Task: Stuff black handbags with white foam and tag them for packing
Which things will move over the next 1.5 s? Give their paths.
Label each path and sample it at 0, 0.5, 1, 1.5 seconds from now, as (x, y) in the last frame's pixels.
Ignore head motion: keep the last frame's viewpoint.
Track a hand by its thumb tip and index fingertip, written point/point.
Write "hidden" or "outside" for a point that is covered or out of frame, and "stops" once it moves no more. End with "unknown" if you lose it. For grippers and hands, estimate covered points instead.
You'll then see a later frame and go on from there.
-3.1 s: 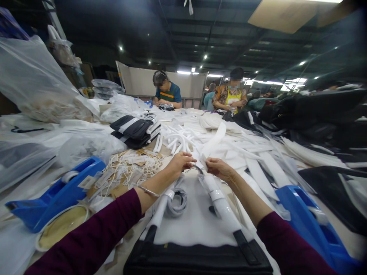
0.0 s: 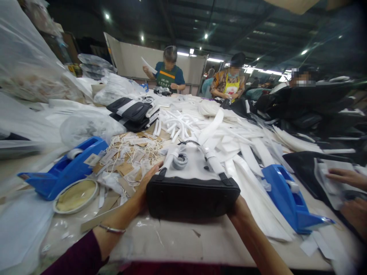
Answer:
black handbag: (192, 187) (184, 190) (183, 194) (181, 198)
left hand: (163, 167)/(163, 162) (167, 189)/(161, 163) (167, 195)/(161, 168) (168, 193)/(161, 167)
right hand: (225, 182)/(221, 178) (192, 177)/(185, 178) (177, 173)/(175, 179) (178, 173)/(176, 181)

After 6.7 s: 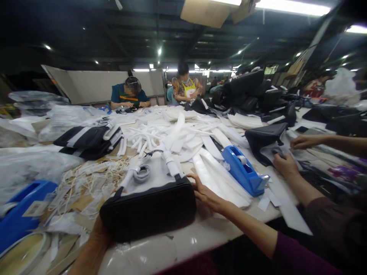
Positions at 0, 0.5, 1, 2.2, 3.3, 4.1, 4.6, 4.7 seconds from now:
black handbag: (149, 199) (150, 203) (150, 204) (154, 198) (158, 196) (159, 190) (154, 182) (158, 187)
white foam rod: hidden hidden hidden hidden hidden hidden (144, 132) (137, 125)
left hand: (123, 194)/(124, 191) (118, 195)/(121, 191) (113, 212)/(114, 199) (132, 191)/(131, 196) (150, 197)/(159, 185) (157, 203)/(161, 186) (160, 188)/(164, 187) (159, 197)/(163, 187)
right hand: (190, 192)/(185, 178) (180, 199)/(181, 179) (180, 198)/(183, 184) (176, 184)/(183, 186) (171, 164)/(174, 165) (153, 146)/(150, 147) (144, 133)/(147, 131) (149, 129)/(150, 128)

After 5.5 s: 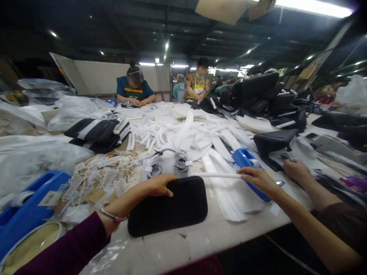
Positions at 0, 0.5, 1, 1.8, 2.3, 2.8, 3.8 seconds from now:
white foam rod: (218, 176) (215, 182) (210, 184) hidden hidden hidden hidden
left hand: (171, 197)/(179, 185) (171, 198)/(177, 188) (171, 198)/(178, 189) (172, 198)/(179, 188) (172, 198)/(177, 189) (177, 190)/(175, 189) (168, 181)/(171, 176)
right hand: (241, 176)/(238, 176) (229, 176)/(227, 176) (213, 183)/(209, 183) (202, 178)/(204, 176) (196, 185)/(198, 176) (197, 186)/(198, 174) (175, 182)/(170, 180)

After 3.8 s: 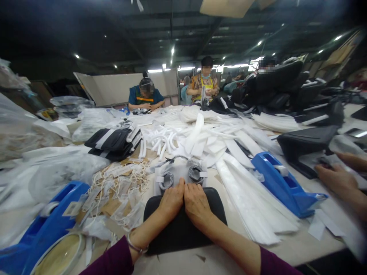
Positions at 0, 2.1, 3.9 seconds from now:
thin white wrapping strip: hidden (245, 196) outside
left hand: (182, 192)/(185, 186) (186, 164)/(186, 166) (186, 168)/(183, 165)
right hand: (189, 194)/(183, 191) (254, 186)/(250, 186) (276, 229)/(271, 228)

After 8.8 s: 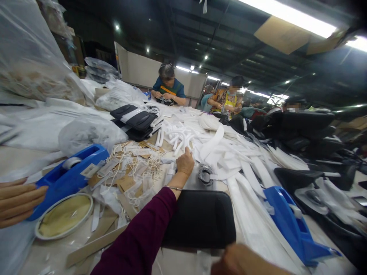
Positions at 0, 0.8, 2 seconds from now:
thin white wrapping strip: hidden (191, 174) (184, 193)
left hand: (191, 154)/(188, 151) (194, 155)/(194, 162) (189, 163)/(192, 163)

